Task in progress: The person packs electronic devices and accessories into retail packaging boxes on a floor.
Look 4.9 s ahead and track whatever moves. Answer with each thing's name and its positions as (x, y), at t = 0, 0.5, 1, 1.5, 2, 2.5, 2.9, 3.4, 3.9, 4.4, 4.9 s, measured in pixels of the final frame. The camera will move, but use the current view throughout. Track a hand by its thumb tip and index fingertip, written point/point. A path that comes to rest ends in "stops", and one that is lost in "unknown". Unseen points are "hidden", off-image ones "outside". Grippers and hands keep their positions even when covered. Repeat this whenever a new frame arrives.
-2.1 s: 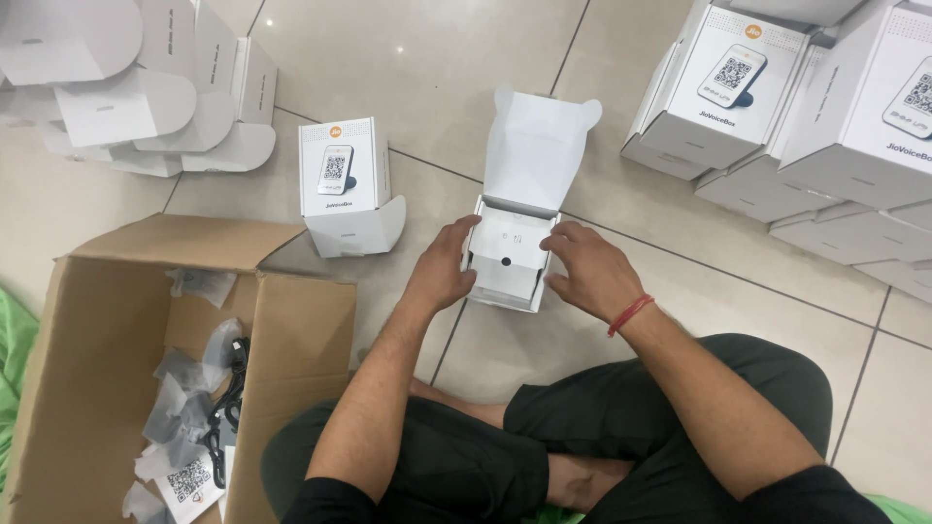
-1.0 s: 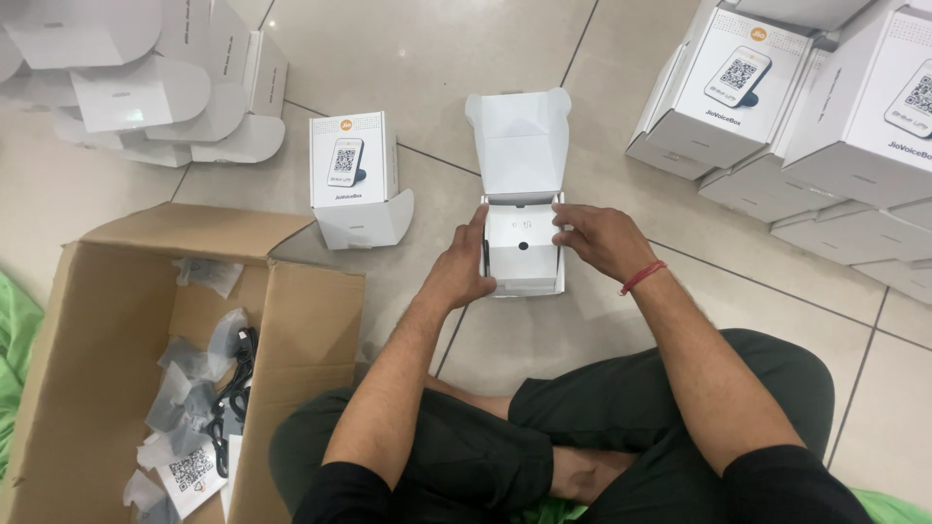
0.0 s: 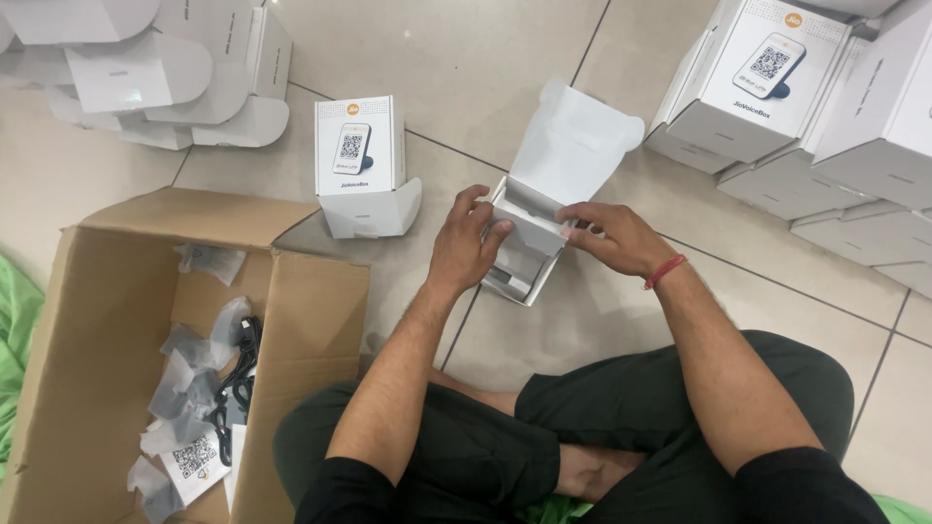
white JioVoiceBox retail box: (524, 240) (528, 248) (534, 243) (534, 236) (545, 239) (545, 239) (545, 239) (545, 239) (545, 239) (545, 239) (530, 231)
coiled black cable: hidden hidden hidden hidden hidden hidden hidden (208, 300) (566, 197) (573, 212) (538, 242)
plastic-wrapped power adapter: hidden hidden hidden hidden hidden hidden hidden (139, 298) (511, 220) (541, 247) (541, 247)
left hand: (511, 224)/(496, 216) (498, 220)/(476, 190) (495, 247)/(500, 195) (506, 253)/(499, 184) (293, 247)/(274, 228) (276, 335)/(236, 322) (288, 324)/(253, 305) (201, 277)/(154, 273) (510, 242)/(507, 198) (493, 239)/(471, 179) (503, 239)/(491, 199)
right hand: (564, 234)/(558, 219) (555, 218)/(563, 201) (560, 223)/(561, 193) (548, 234)/(564, 185) (435, 234)/(436, 221) (230, 339)/(229, 329) (255, 329)/(259, 317) (218, 341)/(194, 270) (568, 220)/(570, 201) (586, 221)/(583, 205) (565, 246)/(565, 228)

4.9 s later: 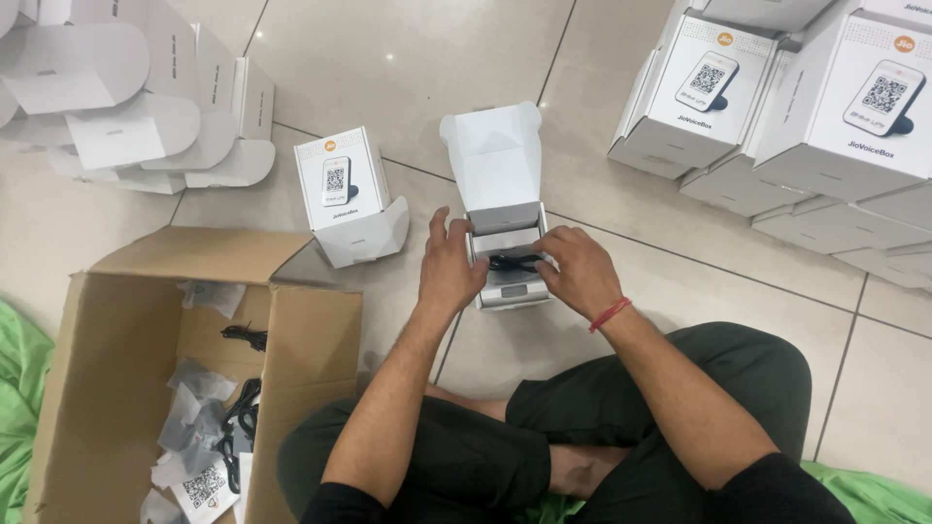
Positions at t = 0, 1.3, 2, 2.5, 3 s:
left hand: (482, 263)/(467, 225) (492, 304)/(467, 228) (497, 309)/(495, 277) (500, 289)/(500, 276) (496, 304)/(495, 244)
right hand: (539, 265)/(538, 248) (538, 294)/(545, 217) (542, 274)/(553, 248) (548, 297)/(538, 227) (546, 301)/(541, 220)

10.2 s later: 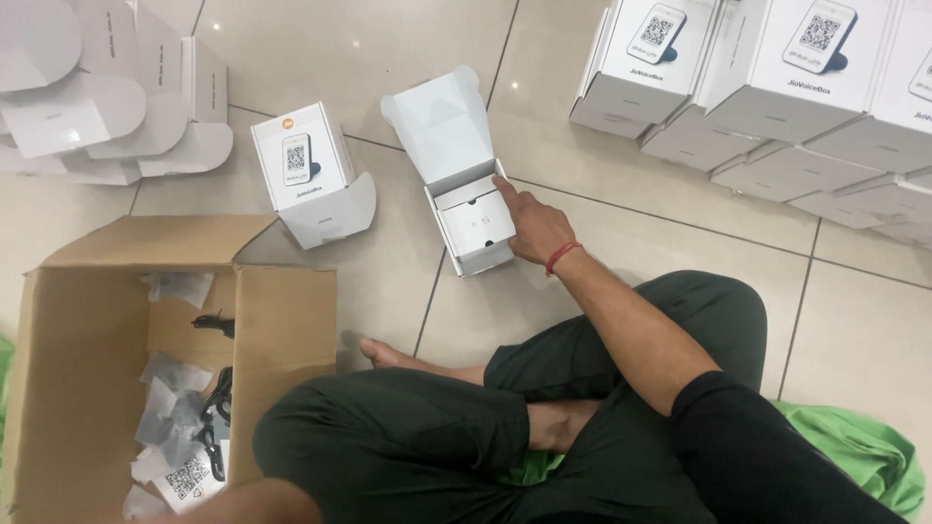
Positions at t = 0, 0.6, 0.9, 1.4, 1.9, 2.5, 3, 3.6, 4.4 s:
left hand: (181, 329)/(34, 311) (452, 250)/(431, 199) (450, 246)/(436, 201) (447, 252)/(459, 244) (455, 247)/(430, 205) (430, 204)/(412, 184) (395, 191)/(423, 191) (418, 205)/(417, 182) (412, 199)/(425, 197)
right hand: (520, 237)/(499, 177) (511, 232)/(501, 174) (500, 234)/(494, 198) (500, 228)/(506, 213) (511, 213)/(526, 147) (504, 219)/(513, 148) (501, 219)/(513, 150) (493, 241)/(496, 180) (503, 227)/(490, 171)

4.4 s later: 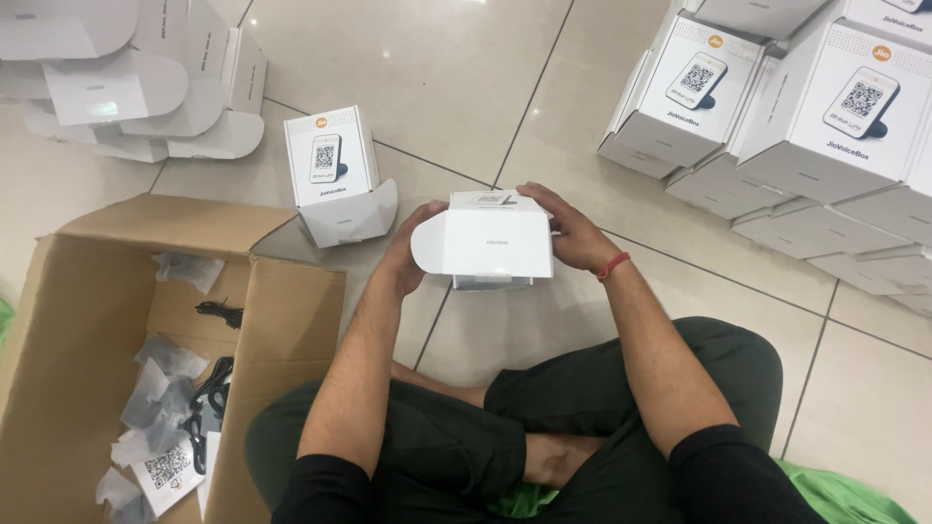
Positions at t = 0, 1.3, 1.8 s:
left hand: (439, 207)/(450, 206) (464, 229)/(451, 268) (467, 232)/(452, 255)
right hand: (525, 246)/(519, 189) (518, 296)/(524, 281) (527, 287)/(533, 263)

